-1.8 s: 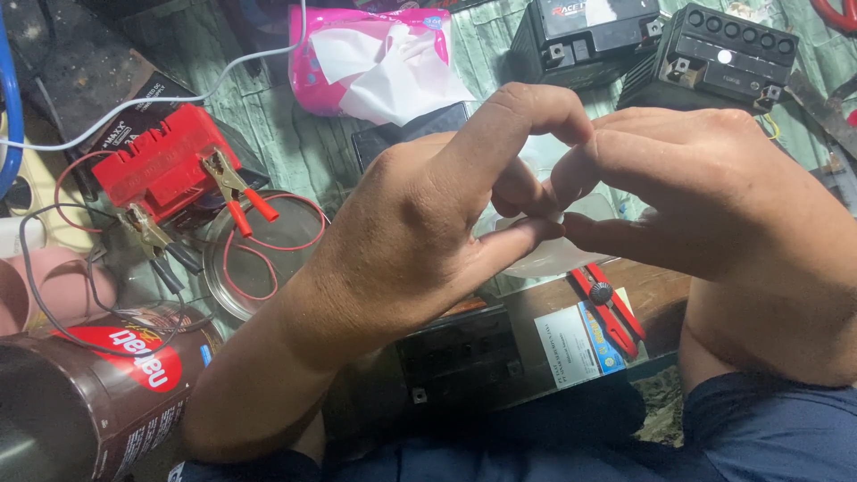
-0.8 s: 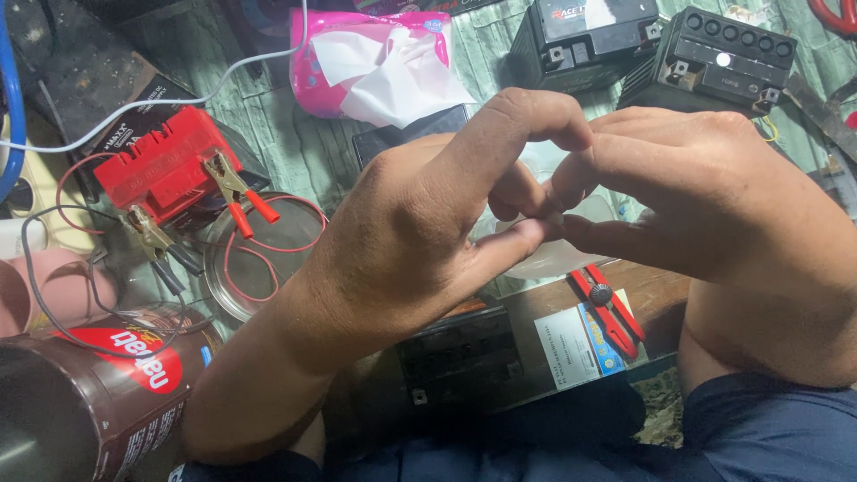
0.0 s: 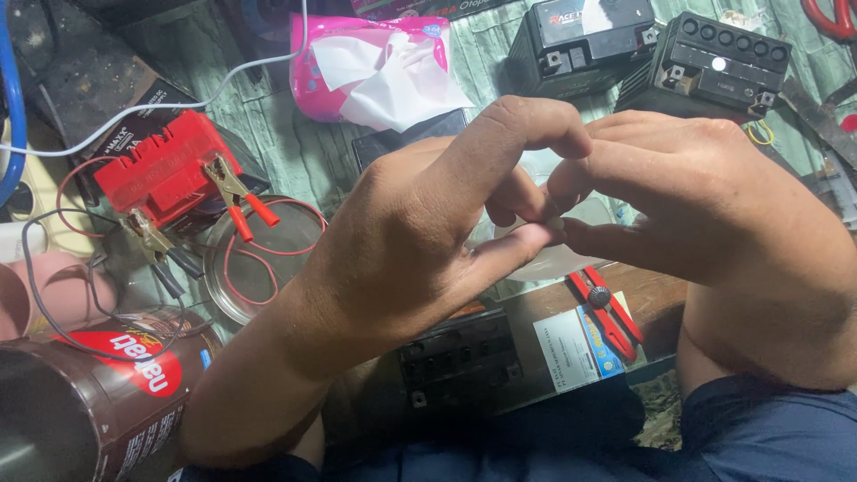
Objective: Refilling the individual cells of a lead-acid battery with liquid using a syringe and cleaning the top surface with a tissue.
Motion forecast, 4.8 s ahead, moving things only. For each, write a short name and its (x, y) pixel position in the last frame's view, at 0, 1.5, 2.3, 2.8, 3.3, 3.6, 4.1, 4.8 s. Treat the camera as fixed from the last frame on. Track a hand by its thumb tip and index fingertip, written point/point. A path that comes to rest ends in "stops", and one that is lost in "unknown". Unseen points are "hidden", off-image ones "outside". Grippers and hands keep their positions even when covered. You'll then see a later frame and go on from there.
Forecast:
thin clear syringe with white plunger: (557, 222) (562, 225) (570, 226) (573, 224) (575, 223) (576, 225) (553, 237) (563, 233)
left hand: (538, 227)/(570, 156) (576, 228)/(578, 159) (588, 227)/(579, 176) (599, 225)/(577, 172) (600, 225)/(577, 178) (598, 228)/(575, 182) (586, 269)/(582, 203) (602, 287)/(580, 173)
right hand: (550, 209)/(557, 212) (541, 230)/(574, 206) (557, 233)/(563, 189) (551, 227)/(565, 201) (554, 225)/(574, 204) (558, 215)/(573, 199) (566, 227)/(571, 209) (569, 240)/(579, 223)

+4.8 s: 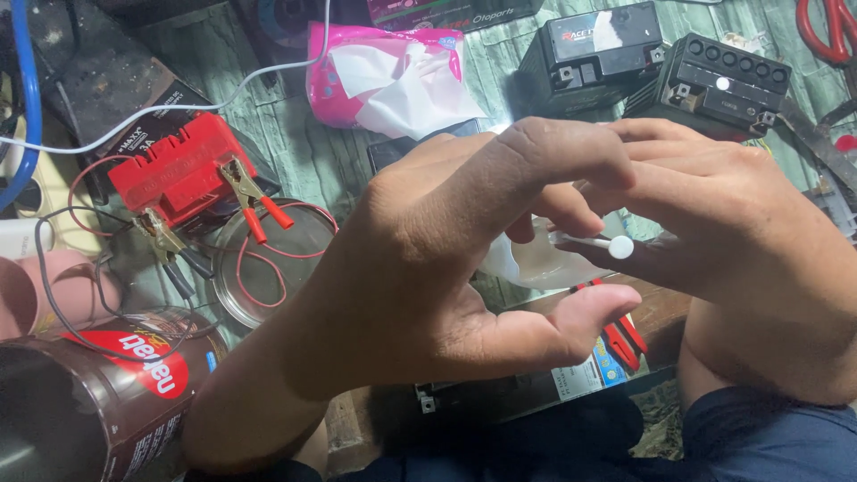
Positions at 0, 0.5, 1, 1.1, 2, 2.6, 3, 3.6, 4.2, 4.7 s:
thin clear syringe with white plunger: (578, 241) (717, 182) (786, 219) (847, 227) (518, 473) (498, 425) (474, 443) (467, 430) (468, 429) (461, 424)
left hand: (629, 293)/(616, 183) (569, 265)/(572, 170) (534, 453)/(496, 424) (531, 475)/(491, 451) outside/(547, 448) (543, 453)/(531, 418) (535, 463)/(520, 429) (537, 434)/(510, 408) (537, 421)/(518, 398) (524, 388)/(531, 384)
right hand: (584, 248)/(595, 232) (695, 205)/(685, 190) outside/(833, 164) outside/(820, 185) (480, 375)/outside (490, 369)/(612, 407) (475, 390)/(562, 438) (476, 385)/(564, 431) (475, 392)/(559, 433) (471, 397)/(540, 435)

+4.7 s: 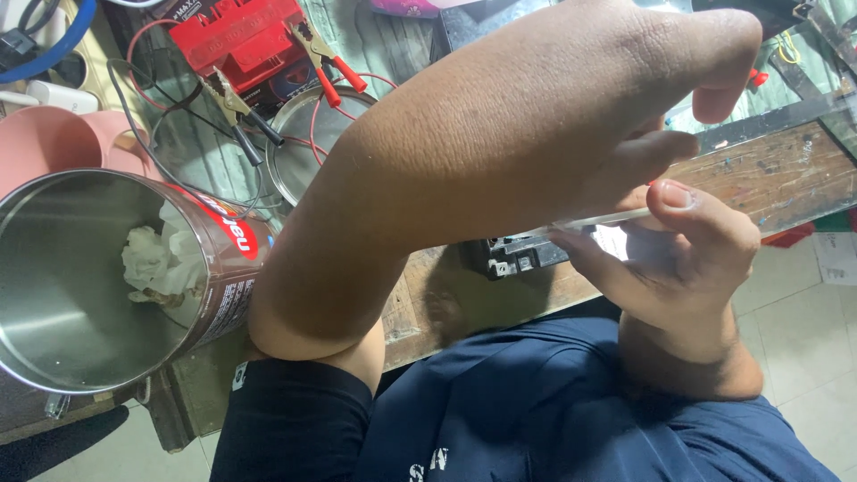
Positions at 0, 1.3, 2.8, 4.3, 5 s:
thin clear syringe with white plunger: (578, 224) (559, 224) (553, 229) stops
left hand: (676, 132)/(701, 101) (509, 282)/(487, 166) (515, 279)/(502, 201) stops
right hand: (556, 243)/(669, 209) (551, 236)/(614, 198) (558, 242)/(617, 202) (551, 236)/(612, 205) (554, 239)/(606, 210)

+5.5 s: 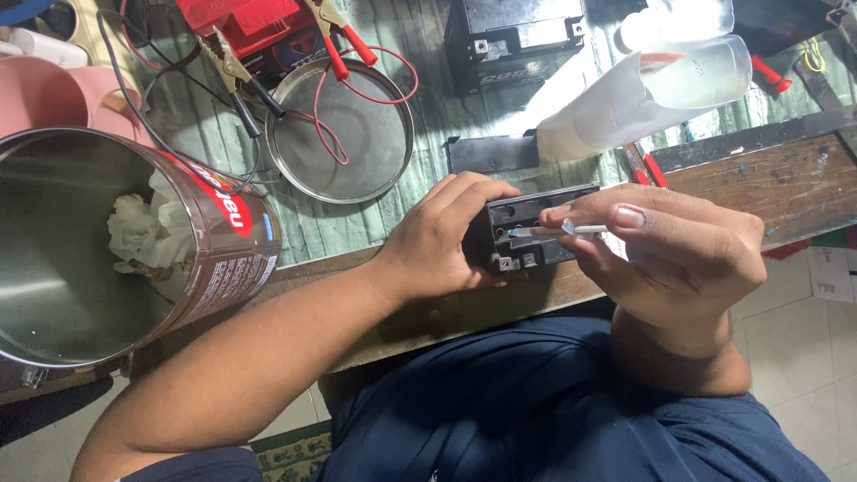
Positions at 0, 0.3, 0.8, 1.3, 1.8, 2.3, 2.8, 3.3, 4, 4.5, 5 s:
thin clear syringe with white plunger: (564, 229) (562, 230) (561, 231) (560, 231) (558, 230) (555, 229) (553, 229) (548, 231) (567, 234) (708, 200) (809, 81)
left hand: (517, 276)/(512, 195) (517, 275)/(513, 195) (519, 278)/(512, 196) (517, 275)/(513, 195) (517, 276)/(513, 195) (516, 277)/(513, 196) (518, 276)/(514, 195) (518, 278)/(513, 195) (518, 278)/(514, 195) (520, 280)/(511, 197) (506, 272)/(492, 167)
right hand: (565, 238)/(620, 212) (565, 238)/(615, 208) (566, 241)/(616, 211) (564, 242)/(607, 210) (565, 238)/(604, 213) (564, 239)/(599, 217) (563, 239)/(593, 214) (563, 238)/(579, 220) (589, 243)/(620, 223) (762, 192)/(826, 168) outside

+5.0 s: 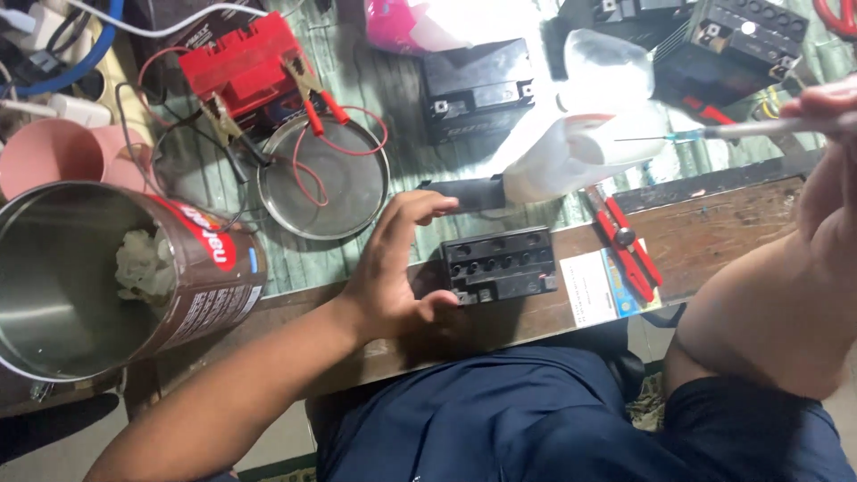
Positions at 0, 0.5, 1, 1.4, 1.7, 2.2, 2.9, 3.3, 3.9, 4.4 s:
thin clear syringe with white plunger: (757, 129) (667, 89) (632, 96) (619, 93) (619, 98) (624, 106) (633, 106) stops
left hand: (455, 301)/(452, 206) (612, 128)/(613, 71) (637, 100)/(649, 42) (615, 105)/(640, 38) (628, 110)/(641, 43) (624, 116)/(638, 59) (626, 120)/(632, 70) stops
right hand: (855, 140)/(811, 105) (689, 76)/(679, 49) (650, 91)/(638, 76) (649, 97)/(630, 94) (648, 115)/(623, 96) (647, 107)/(654, 98) (652, 117)/(663, 98) (647, 113)/(665, 99) (654, 110)/(668, 94) (669, 108)/(668, 99)

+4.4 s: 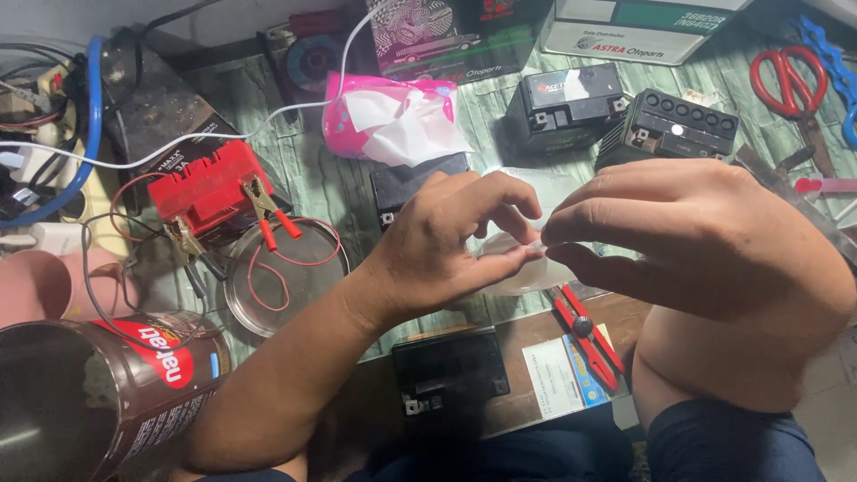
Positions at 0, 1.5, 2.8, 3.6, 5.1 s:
right hand: (563, 254)/(563, 244) (570, 266)/(559, 247) (577, 268)/(565, 250) stops

